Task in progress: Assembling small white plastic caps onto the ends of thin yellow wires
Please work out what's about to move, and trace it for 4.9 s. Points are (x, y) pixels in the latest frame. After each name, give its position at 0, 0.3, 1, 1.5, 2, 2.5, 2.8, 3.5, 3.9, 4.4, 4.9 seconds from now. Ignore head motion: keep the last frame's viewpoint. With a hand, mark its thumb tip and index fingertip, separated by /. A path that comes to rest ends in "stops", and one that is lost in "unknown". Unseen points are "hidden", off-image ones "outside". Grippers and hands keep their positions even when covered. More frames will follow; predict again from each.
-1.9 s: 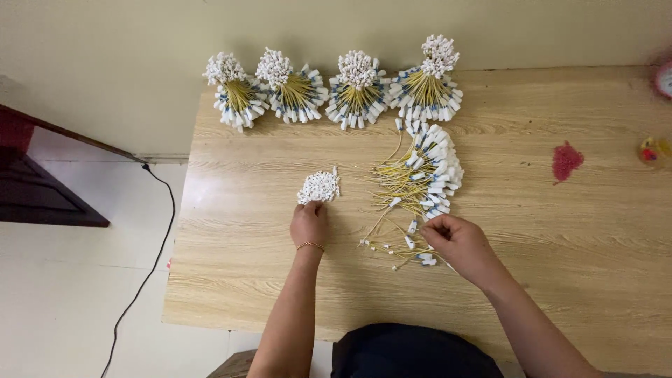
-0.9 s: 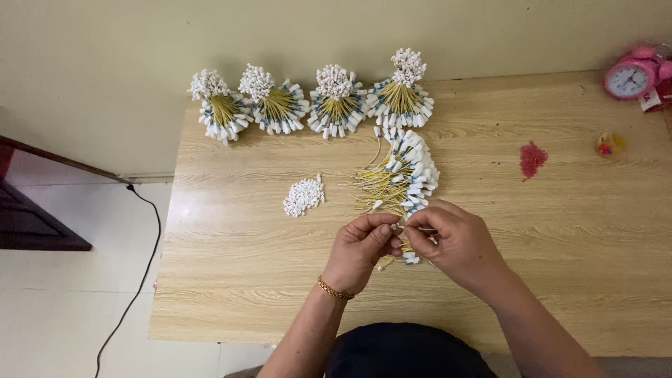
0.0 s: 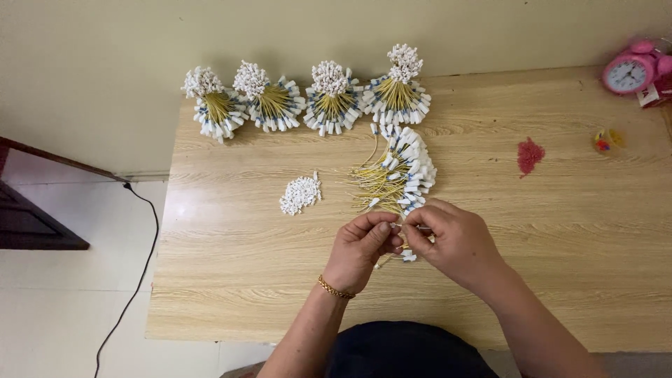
yellow wire with white and blue connector: (422, 230) (423, 230) (417, 228) (417, 233) (418, 230) (409, 231) (388, 251) hidden hidden hidden hidden
yellow wire with white and blue connector: (366, 209) (366, 209) (366, 209) (366, 209) (366, 209) (366, 209) (366, 209) (366, 209) (369, 206) (388, 201) (413, 231)
left hand: (387, 224)/(395, 218) (388, 226)/(395, 219) (391, 226)/(396, 219) (385, 221)/(389, 216) (388, 222)/(392, 217) (385, 228)/(389, 224) (375, 256)/(375, 253) (359, 225)/(351, 220) (356, 218)/(351, 218) (388, 214)/(372, 192) (380, 230)/(384, 235)
right hand: (404, 226)/(410, 227) (406, 226)/(409, 229) (403, 223)/(407, 226) (404, 225)/(405, 225) (406, 221)/(413, 225) (398, 227)/(402, 229) (394, 253)/(388, 247) (387, 231)/(397, 228) (383, 232)/(392, 226) (409, 203)/(404, 196) (443, 219)/(435, 209)

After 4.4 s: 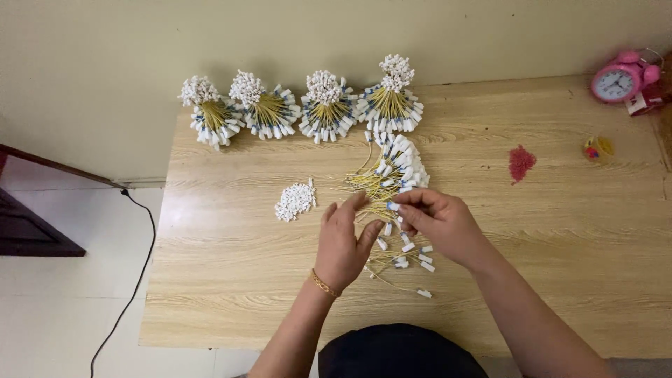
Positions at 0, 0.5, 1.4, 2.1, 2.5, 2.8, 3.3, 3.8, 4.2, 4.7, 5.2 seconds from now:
yellow wire with white and blue connector: (378, 209) (402, 244) (371, 240) (387, 232) (395, 230) (404, 237) (415, 275) (412, 266) (411, 261) (395, 261) (406, 255)
small white plastic cap: hidden hidden hidden hidden hidden (372, 220) (383, 235) stops
left hand: (382, 221)/(365, 199) (374, 237)/(377, 241) (380, 242)/(382, 242) (319, 207)/(312, 207) (326, 207)/(322, 206) (366, 224)/(365, 213) (376, 237)/(381, 228) stops
right hand: (403, 210)/(398, 203) (436, 226)/(427, 216) (384, 243)/(384, 243) (398, 235)/(397, 233) (399, 232)/(396, 230) (396, 234)/(397, 230) (399, 240)/(398, 242) (397, 238)/(397, 239) (396, 236)/(398, 238) (394, 240)/(385, 239) (395, 235)/(399, 237)

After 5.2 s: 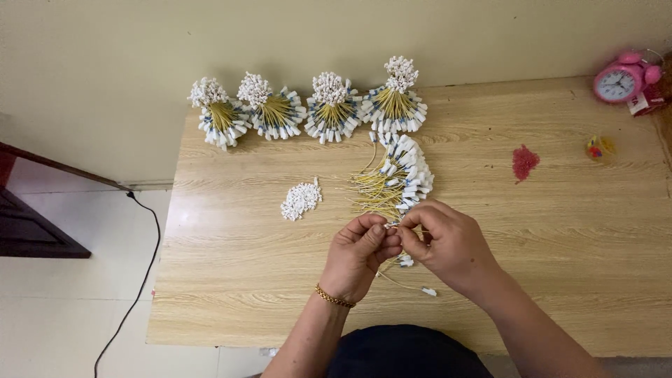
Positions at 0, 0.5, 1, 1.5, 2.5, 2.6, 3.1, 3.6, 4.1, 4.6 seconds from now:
yellow wire with white and blue connector: (416, 231) (414, 230) (406, 235) (381, 253) hidden hidden hidden hidden hidden hidden
yellow wire with white and blue connector: hidden hidden hidden hidden (408, 227) (412, 227) (390, 238) (389, 235) (402, 233) (404, 243)
left hand: (381, 227)/(383, 223) (382, 227)/(384, 223) (378, 231)/(381, 226) (363, 261)/(365, 258) (377, 233)/(381, 232) (372, 235)/(375, 234) (380, 243)/(382, 242) (382, 237)/(380, 237) (352, 232)/(349, 229) (304, 218)/(299, 221)
right hand: (400, 227)/(404, 230) (402, 224)/(407, 229) (393, 228)/(397, 231) (388, 250)/(388, 246) (433, 230)/(433, 223) (446, 229)/(447, 220) (386, 239)/(382, 239) (387, 233)/(386, 232) (398, 221)/(395, 224) (396, 235)/(394, 234)

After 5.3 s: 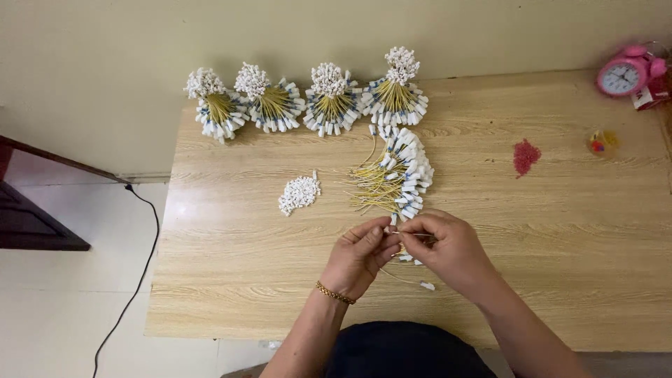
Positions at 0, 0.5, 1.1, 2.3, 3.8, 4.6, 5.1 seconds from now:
yellow wire with white and blue connector: (418, 234) (417, 240) (419, 242) (401, 238) (414, 231) (389, 247) hidden
left hand: (381, 231)/(387, 221) (385, 238)/(390, 228) (386, 238)/(393, 232) (375, 226)/(382, 223) (383, 231)/(389, 228) (375, 245)/(377, 243) (356, 247)/(358, 240)
right hand: (400, 237)/(399, 231) (404, 241)/(403, 237) (408, 239)/(406, 240) (396, 235)/(387, 232) (405, 227)/(406, 235) (389, 248)/(390, 246) (396, 201)/(397, 196)

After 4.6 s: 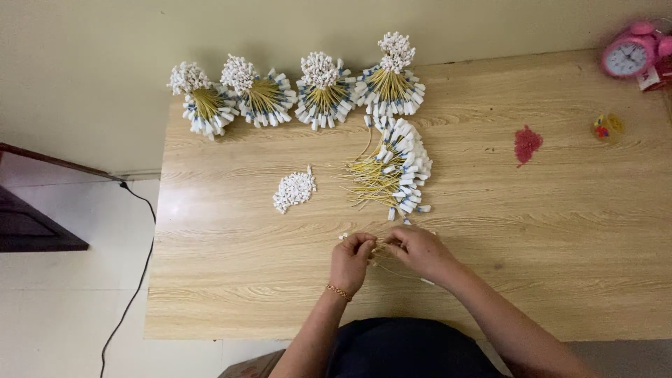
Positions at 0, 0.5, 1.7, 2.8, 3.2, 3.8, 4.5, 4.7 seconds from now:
yellow wire with white and blue connector: hidden (387, 193) (401, 240) (391, 214) (409, 202) (414, 202) (413, 200) (412, 209)
left hand: (374, 241)/(376, 239) (355, 243)/(356, 236) (395, 246)/(400, 236) (379, 218)/(380, 217) (333, 202)/(328, 195) (319, 191)/(314, 191) (349, 195)/(349, 196) (372, 210)/(369, 203)
right hand: (389, 246)/(390, 243) (395, 195)/(396, 189) (418, 245)/(413, 243) (383, 219)/(378, 217) (407, 194)/(406, 195) (410, 200)/(408, 198) (398, 202)/(395, 195) (396, 211)/(395, 205)

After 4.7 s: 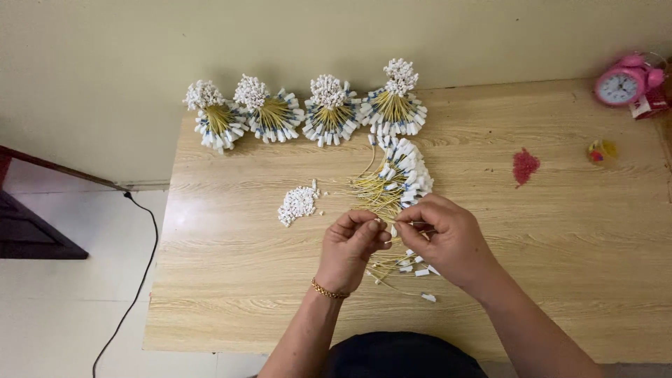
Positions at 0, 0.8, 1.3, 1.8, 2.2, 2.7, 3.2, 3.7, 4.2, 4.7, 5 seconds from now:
yellow wire with white and blue connector: (414, 224) (419, 230) (420, 231) (417, 234) (413, 237) (404, 232) (407, 228) (410, 231) (411, 230) (410, 234) (405, 239)
small white plastic cap: (378, 220) (386, 229) (388, 231) (390, 232) (393, 234) (384, 228) (379, 224) (385, 227) (389, 230) (393, 233) hidden
left hand: (375, 224)/(372, 218) (379, 228)/(389, 224) (381, 226)/(390, 230) (383, 228)/(391, 230) (386, 229)/(392, 233) (379, 223)/(386, 230) (374, 221)/(382, 226) (379, 222)/(385, 228) (383, 225)/(389, 232) stops
right hand: (398, 225)/(398, 220) (404, 234)/(403, 236) (402, 233)/(406, 238) (407, 233)/(407, 237) (403, 234)/(406, 240) (400, 243)/(396, 240) (398, 260)/(397, 254) (401, 238)/(400, 237) (405, 231)/(407, 234) (404, 233)/(409, 239) (399, 236)/(404, 243)

